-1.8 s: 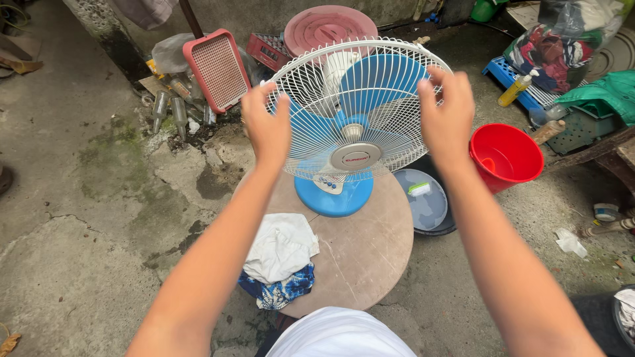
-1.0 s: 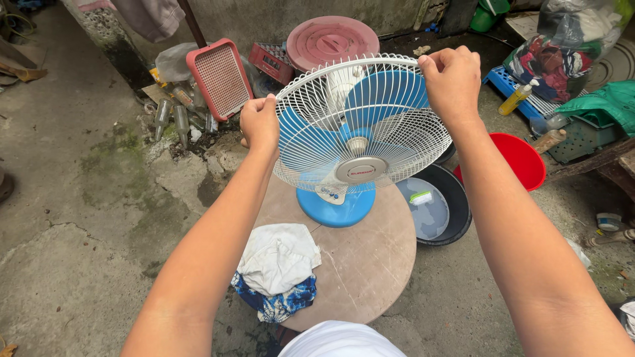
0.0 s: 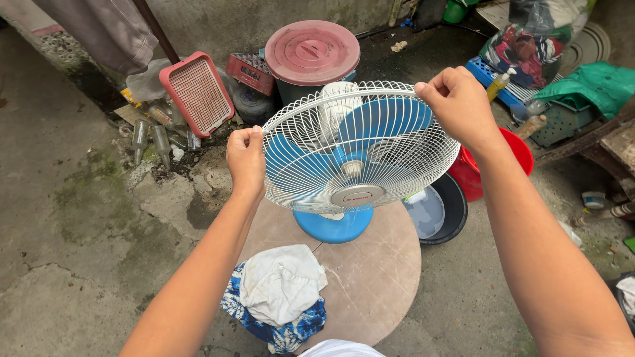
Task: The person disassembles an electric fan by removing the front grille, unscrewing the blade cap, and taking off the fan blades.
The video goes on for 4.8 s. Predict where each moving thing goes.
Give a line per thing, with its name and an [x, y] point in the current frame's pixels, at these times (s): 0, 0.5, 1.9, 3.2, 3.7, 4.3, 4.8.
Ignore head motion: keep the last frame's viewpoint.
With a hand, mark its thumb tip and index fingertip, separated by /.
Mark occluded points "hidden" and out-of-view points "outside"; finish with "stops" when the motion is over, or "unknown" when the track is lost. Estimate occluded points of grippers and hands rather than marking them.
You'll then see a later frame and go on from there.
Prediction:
white wire front fan grille: [357, 161] [357, 155] [371, 172] [367, 170] stops
table fan body with rear grille and blue base: [346, 157] [347, 152] [358, 166] stops
left hand: [257, 127]/[260, 135] [262, 124]/[266, 127] [383, 107]/[362, 106] [388, 103]/[378, 103] [389, 104]/[379, 104] [387, 105]/[378, 107] [384, 102]/[376, 103]
right hand: [418, 88]/[432, 96] [444, 104]/[443, 95] [456, 180]/[454, 175] [425, 97]/[430, 102] [423, 99]/[429, 104] [427, 100]/[433, 101] [428, 96]/[443, 107]

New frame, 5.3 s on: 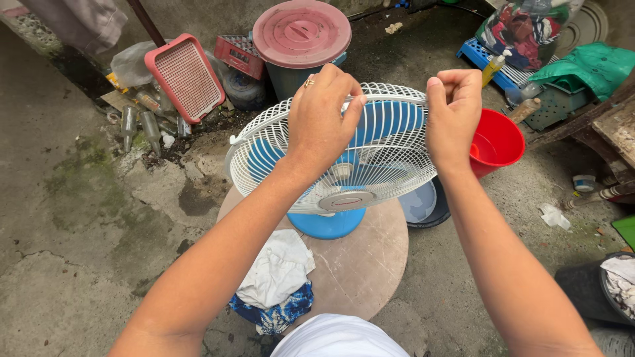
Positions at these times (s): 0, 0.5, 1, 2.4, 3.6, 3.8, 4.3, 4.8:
white wire front fan grille: [341, 167] [342, 163] [340, 163] [349, 164] [352, 159] [352, 161] [350, 164] [349, 164]
table fan body with rear grille and blue base: [338, 159] [334, 155] [332, 155] [338, 154] [350, 150] stops
left hand: [363, 99]/[356, 95] [241, 130]/[229, 141] [253, 120]/[236, 132] [241, 132]/[240, 139] [384, 105]/[358, 94] [383, 95]/[367, 96] [389, 101]/[372, 108] [387, 105]/[366, 113]
right hand: [432, 80]/[437, 86] [378, 105]/[388, 83] [365, 108]/[375, 90] [468, 138]/[464, 130] [449, 153]/[438, 154] [448, 155]/[435, 157] [446, 161]/[439, 169] [445, 162]/[439, 168]

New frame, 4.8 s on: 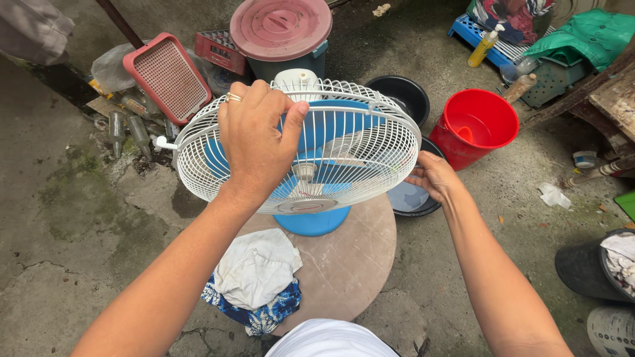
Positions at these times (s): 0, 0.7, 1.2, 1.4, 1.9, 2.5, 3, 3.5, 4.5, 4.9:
white wire front fan grille: [302, 165] [304, 168] [311, 182] [309, 197] [309, 205] [309, 189] [313, 190] [315, 194] [337, 251] [313, 265]
left hand: [308, 107]/[291, 117] [313, 110]/[295, 122] [317, 135]/[298, 147] [307, 162]/[286, 171] [302, 176]/[281, 184] [292, 146]/[281, 145] [227, 195]/[234, 197] [240, 185]/[249, 187] [248, 237]/[261, 237] [227, 252]/[236, 244]
right hand: [413, 150]/[407, 157] [418, 152]/[411, 158] [428, 170]/[412, 174] [439, 188]/[401, 187] [443, 196]/[403, 201] [363, 123]/[376, 144] [373, 120]/[383, 147] [375, 121]/[383, 148] [405, 241]/[413, 258] [392, 273]/[395, 259]

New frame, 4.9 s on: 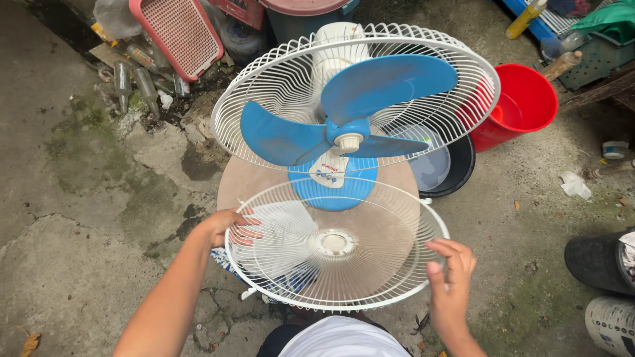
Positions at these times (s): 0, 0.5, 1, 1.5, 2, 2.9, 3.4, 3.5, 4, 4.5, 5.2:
white wire front fan grille: [335, 243] [284, 249] [231, 236] [232, 218] [244, 211] [259, 226] [259, 229] [268, 238] stops
white and blue patterned cloth pile: [272, 246] [272, 246] [272, 246] [282, 253] [351, 256] [363, 256] [365, 254] [364, 254] [365, 268] stops
left hand: [246, 221]/[255, 214] [205, 229]/[209, 213] [140, 254]/[140, 239] [149, 260]/[146, 244] [183, 263]/[170, 245] [247, 291]/[237, 296] [245, 288]/[208, 303] [244, 283]/[209, 297] [312, 129]/[300, 110] [346, 124]/[331, 127] [348, 126]/[326, 152]
right hand: [431, 263]/[433, 249] [373, 271]/[370, 259] [313, 253]/[311, 249] [325, 264]/[322, 254] [391, 257]/[391, 244] [407, 244]/[413, 230] [406, 229]/[414, 220] [405, 225]/[411, 216] [368, 167]/[365, 164] [352, 141]/[343, 156] [354, 142]/[364, 153]

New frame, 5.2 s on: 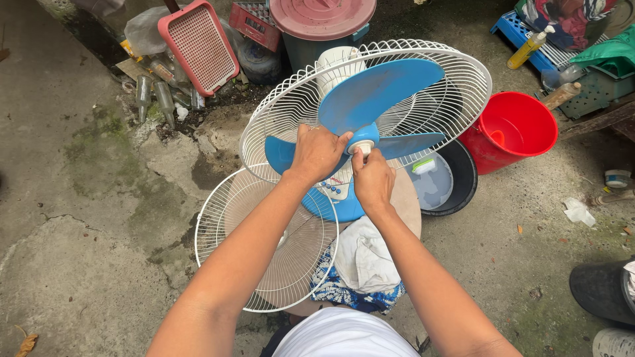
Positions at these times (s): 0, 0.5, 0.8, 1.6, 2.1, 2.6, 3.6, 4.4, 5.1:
left hand: [351, 134]/[331, 157] [354, 134]/[341, 143] [354, 135]/[335, 157] [355, 136]/[337, 155] [354, 135]/[335, 158] [352, 136]/[333, 159] [351, 136]/[333, 159] [350, 137]/[340, 154] [349, 137]/[332, 161]
right hand: [356, 150]/[365, 161] [367, 148]/[360, 164] [371, 146]/[361, 163] [374, 147]/[361, 165] [357, 150]/[371, 161] [371, 148]/[365, 164] [366, 147]/[362, 165] [380, 147]/[356, 167] [363, 148]/[361, 163]

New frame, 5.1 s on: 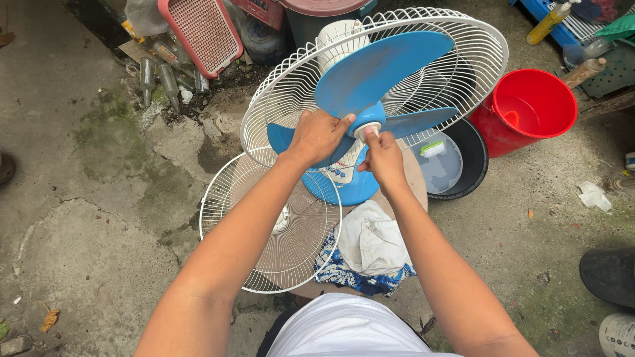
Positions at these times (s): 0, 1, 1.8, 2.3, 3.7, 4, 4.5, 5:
white round blade cap: [368, 132] [370, 137] [373, 230] stops
left hand: [353, 116]/[336, 142] [352, 117]/[341, 135] [353, 114]/[340, 127] [353, 113]/[343, 118] [356, 125]/[346, 103] [357, 130]/[349, 110] [354, 135]/[347, 111] [355, 136]/[347, 112]
right hand: [368, 128]/[367, 144] [381, 130]/[361, 149] [372, 239]/[381, 226] [371, 241]/[379, 229] [371, 129]/[381, 95] [369, 130]/[378, 99] [370, 131]/[376, 104] [370, 132]/[378, 105]

